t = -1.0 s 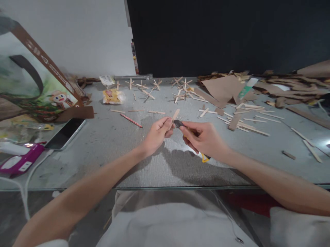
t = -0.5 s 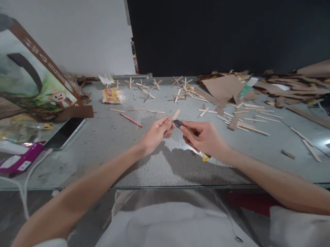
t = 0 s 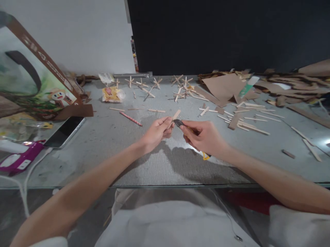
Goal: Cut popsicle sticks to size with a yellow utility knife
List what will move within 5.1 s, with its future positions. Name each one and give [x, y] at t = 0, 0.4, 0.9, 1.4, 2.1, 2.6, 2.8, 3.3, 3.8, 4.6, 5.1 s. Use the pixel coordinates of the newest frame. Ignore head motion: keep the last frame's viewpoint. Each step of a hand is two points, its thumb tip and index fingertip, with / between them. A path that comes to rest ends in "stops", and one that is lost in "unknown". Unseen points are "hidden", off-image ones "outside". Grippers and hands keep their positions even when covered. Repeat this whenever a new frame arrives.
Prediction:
yellow and black utility knife: [193, 139] [193, 138] [193, 138] [193, 136] [194, 136] [198, 126] [197, 126] [198, 126] [197, 125] [199, 125] [192, 131]
left hand: [174, 116]/[172, 128] [174, 116]/[172, 128] [174, 117]/[172, 129] [174, 117]/[173, 129] [170, 118]/[174, 122] [174, 122]/[178, 126] [173, 123]/[177, 126] [175, 127]/[177, 130] [177, 128]/[180, 130] [177, 125]/[177, 128] [175, 122]/[176, 123]
right hand: [179, 127]/[185, 138] [179, 127]/[184, 138] [179, 128]/[186, 138] [180, 128]/[181, 135] [183, 119]/[181, 126] [182, 123]/[176, 121] [181, 124]/[175, 121] [180, 120]/[178, 124] [178, 122]/[181, 126] [180, 121]/[183, 122] [180, 122]/[192, 133]

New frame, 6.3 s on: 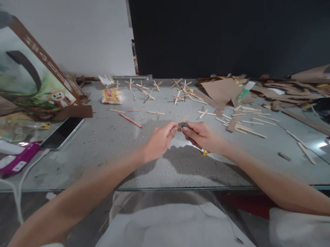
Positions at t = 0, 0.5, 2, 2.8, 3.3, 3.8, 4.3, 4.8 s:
right hand: [181, 128]/[190, 138] [176, 127]/[186, 136] [178, 123]/[184, 133] [178, 124]/[185, 134] [176, 125]/[183, 135] [176, 126]/[182, 134] [174, 127]/[183, 135] [178, 123]/[188, 140]

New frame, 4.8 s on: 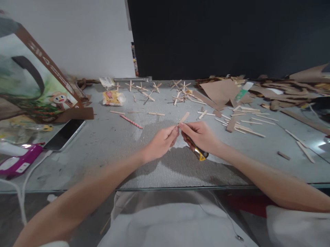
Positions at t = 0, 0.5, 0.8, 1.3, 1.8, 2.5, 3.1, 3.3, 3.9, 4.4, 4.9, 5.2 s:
yellow and black utility knife: [194, 144] [196, 144] [196, 142] [196, 138] [195, 131] [195, 137] [196, 140] [195, 133] [201, 131] [201, 134] [200, 136] [203, 133]
right hand: [178, 124]/[188, 140] [178, 123]/[190, 141] [179, 125]/[192, 142] [185, 119]/[193, 140] [180, 127]/[182, 127] [178, 123]/[181, 129] [179, 120]/[182, 126] [178, 124]/[183, 126] [182, 119]/[184, 124] [182, 121]/[186, 128] [179, 121]/[186, 131] [181, 119]/[188, 126]

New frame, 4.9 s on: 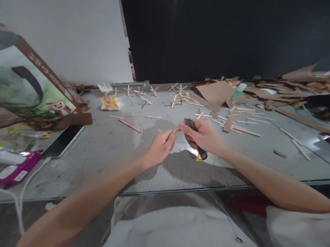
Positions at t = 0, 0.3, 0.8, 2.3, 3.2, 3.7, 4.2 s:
wooden popsicle stick: [177, 129] [176, 129] [170, 119] [170, 125] stops
yellow and black utility knife: [196, 139] [199, 135] [195, 139] [186, 135] [190, 143] stops
left hand: [179, 130]/[171, 145] [177, 129]/[169, 143] [179, 126]/[174, 128] [170, 132]/[172, 132] stops
right hand: [176, 124]/[183, 134] [178, 123]/[185, 129] [179, 120]/[183, 130] [176, 130]/[180, 139] [174, 132]/[180, 143] stops

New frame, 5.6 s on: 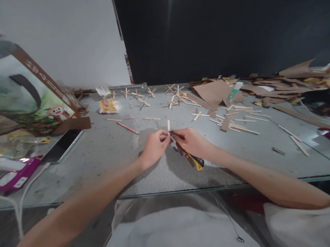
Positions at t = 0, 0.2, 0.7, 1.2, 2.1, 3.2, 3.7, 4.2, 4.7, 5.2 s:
wooden popsicle stick: [169, 132] [169, 131] [171, 132] [170, 129] [169, 128] [170, 128] [169, 124] [170, 126] stops
yellow and black utility knife: [188, 150] [188, 150] [193, 149] [193, 146] [186, 135] [186, 133] [188, 138] [187, 143] [189, 147] [190, 148]
left hand: [170, 136]/[171, 139] [170, 135]/[171, 138] [170, 136]/[172, 139] [173, 131]/[172, 134] [173, 133]/[171, 132] [174, 133]/[172, 132] [173, 130]/[170, 130] [170, 132]/[171, 132] stops
right hand: [173, 138]/[176, 145] [172, 138]/[175, 145] [171, 137]/[174, 143] [170, 132]/[177, 139] [174, 132]/[170, 132] [173, 130]/[172, 131] [175, 125]/[175, 130] [174, 131]/[176, 138] stops

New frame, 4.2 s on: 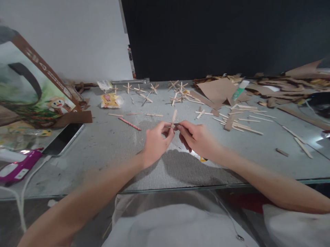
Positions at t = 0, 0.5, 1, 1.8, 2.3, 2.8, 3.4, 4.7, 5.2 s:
yellow and black utility knife: [191, 141] [192, 144] [193, 146] [195, 144] [196, 141] [191, 130] [187, 131] [193, 126] [198, 130]
left hand: [173, 129]/[173, 129] [172, 130]/[175, 131] [174, 129]/[175, 129] [178, 126]/[175, 130] [180, 127]/[175, 129] [181, 130]/[178, 128] [181, 131]/[176, 128] [178, 123]/[172, 124] [174, 122]/[171, 127]
right hand: [177, 128]/[179, 135] [177, 128]/[179, 137] [176, 127]/[179, 137] [176, 126]/[179, 134] [177, 128]/[179, 137] [176, 129]/[176, 126] [176, 128]/[175, 127] [180, 119]/[179, 122] [184, 114]/[187, 123]

